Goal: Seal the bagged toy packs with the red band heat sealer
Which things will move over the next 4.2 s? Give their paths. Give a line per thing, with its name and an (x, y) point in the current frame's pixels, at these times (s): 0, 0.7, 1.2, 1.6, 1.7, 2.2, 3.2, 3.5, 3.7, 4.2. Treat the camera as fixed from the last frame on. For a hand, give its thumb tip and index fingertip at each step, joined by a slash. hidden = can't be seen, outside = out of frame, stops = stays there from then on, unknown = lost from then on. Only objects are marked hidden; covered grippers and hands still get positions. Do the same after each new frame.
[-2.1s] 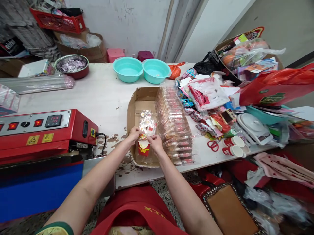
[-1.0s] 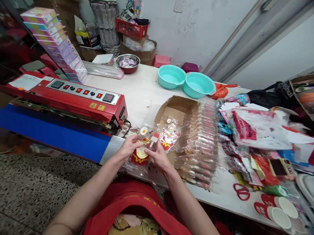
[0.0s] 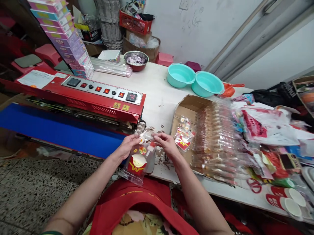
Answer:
clear bagged fries toy pack: (139, 157) (137, 160) (127, 153) (106, 142) (106, 142) (106, 142) hidden hidden hidden hidden
clear bagged fries toy pack: (184, 136) (184, 136) (184, 136) (183, 132) (183, 133) (175, 135) (134, 156) (119, 150) (104, 144) (104, 144)
left hand: (143, 140)/(142, 138) (139, 131)/(138, 133) (129, 132)/(124, 130) (103, 126)/(91, 120) (109, 128)/(98, 121) (175, 134)/(168, 126) (136, 132)/(132, 132) (118, 130)/(113, 128) (103, 127)/(92, 123) (166, 136)/(160, 126)
right hand: (154, 137)/(154, 138) (147, 137)/(148, 137) (137, 127)/(140, 127) (178, 133)/(196, 134) (177, 136)/(195, 135) (167, 140)/(192, 128) (144, 132)/(148, 132) (150, 121)/(153, 119) (181, 125)/(195, 124) (178, 133)/(200, 124)

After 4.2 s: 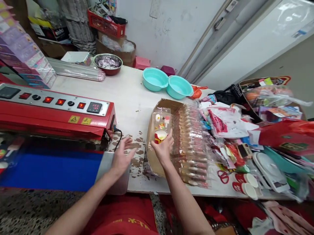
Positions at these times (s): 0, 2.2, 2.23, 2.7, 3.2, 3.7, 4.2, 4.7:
clear bagged fries toy pack: hidden hidden hidden (212, 186) (148, 167) (109, 177) (94, 178) (95, 171)
left hand: (136, 148)/(131, 137) (136, 167)/(136, 155) (148, 172)/(150, 160) (201, 182)/(200, 177) (149, 169)/(145, 150) (102, 183)/(107, 165) (69, 181)/(78, 165) (43, 180)/(42, 180)
right hand: (152, 141)/(171, 130) (214, 207)/(234, 207) (214, 205)/(232, 203) (225, 195)/(227, 193) (171, 138)/(171, 140) (133, 145)/(135, 150) (117, 161)/(121, 160) (122, 157)/(130, 158)

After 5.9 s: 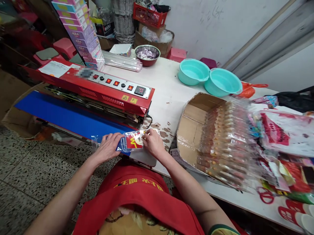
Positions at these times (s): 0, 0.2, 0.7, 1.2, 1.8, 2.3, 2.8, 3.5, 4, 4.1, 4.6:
clear bagged fries toy pack: (132, 141) (131, 141) (134, 139) (137, 140) (138, 140) (140, 150) (139, 149) (126, 137) hidden hidden hidden
left hand: (118, 149)/(124, 136) (121, 151)/(124, 136) (138, 149)/(139, 141) (138, 148)/(140, 137) (139, 138)/(140, 140) (157, 134)/(157, 135) (145, 127)/(143, 127) (128, 124)/(124, 122) (158, 132)/(156, 124) (199, 160)/(208, 153) (259, 180)/(244, 172)
right hand: (143, 138)/(142, 138) (141, 138)/(143, 138) (162, 134)/(160, 133) (158, 135)/(158, 131) (156, 140)/(160, 133) (152, 141)/(152, 139) (151, 134)/(152, 134) (144, 118)/(149, 120) (231, 182)/(247, 180) (251, 196)/(269, 193) (288, 196)/(288, 197)

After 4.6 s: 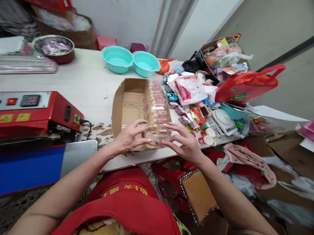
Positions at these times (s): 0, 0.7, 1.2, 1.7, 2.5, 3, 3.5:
clear bagged fries toy pack: (158, 136) (62, 171) (42, 166) hidden hidden hidden hidden
clear bagged fries toy pack: hidden hidden hidden hidden (113, 151) (64, 168) hidden
left hand: (149, 141)/(144, 139) (67, 133)/(67, 139) (40, 144)/(34, 147) (95, 137)/(92, 130) (104, 125)/(106, 124) (56, 140)/(58, 140) unknown
right hand: (165, 142)/(167, 142) (72, 139)/(82, 134) (59, 129)/(69, 129) (167, 153)/(171, 146) (119, 124)/(122, 123) (65, 136)/(75, 132) (93, 142)/(97, 136)

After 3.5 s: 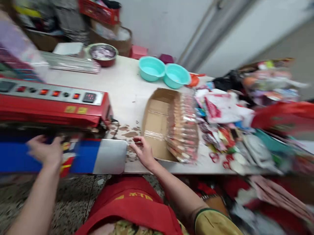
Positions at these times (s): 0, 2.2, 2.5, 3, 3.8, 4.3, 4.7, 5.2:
clear bagged fries toy pack: hidden hidden (188, 156) (186, 153) (113, 157) (103, 162) (101, 164) (105, 156)
right hand: (132, 145)/(135, 139) (163, 166)/(167, 157) (197, 173)/(199, 167) (202, 143)/(200, 143) (126, 131)/(130, 131) (127, 134)/(128, 136) (119, 149)/(121, 145) (121, 147)/(126, 142)

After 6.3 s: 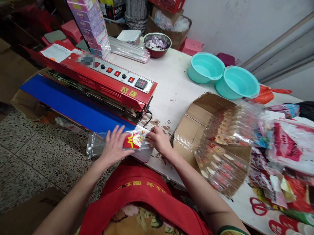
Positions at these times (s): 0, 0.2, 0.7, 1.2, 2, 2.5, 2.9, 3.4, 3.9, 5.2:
clear bagged fries toy pack: (129, 142) (129, 142) (131, 141) (130, 142) (130, 142) (133, 140) (134, 141) (131, 148) (137, 150) hidden
left hand: (130, 148)/(127, 133) (137, 149)/(137, 134) (136, 149)/(137, 134) (136, 149)/(136, 134) (137, 149)/(137, 134) (137, 143)/(142, 137) unknown
right hand: (148, 138)/(147, 137) (150, 136)/(150, 135) (157, 136)/(158, 135) (143, 138)/(144, 135) (150, 136)/(152, 138) (151, 140)/(160, 132) (151, 141)/(159, 133) (149, 140)/(149, 135) (151, 130)/(152, 130) (236, 206)/(240, 209)

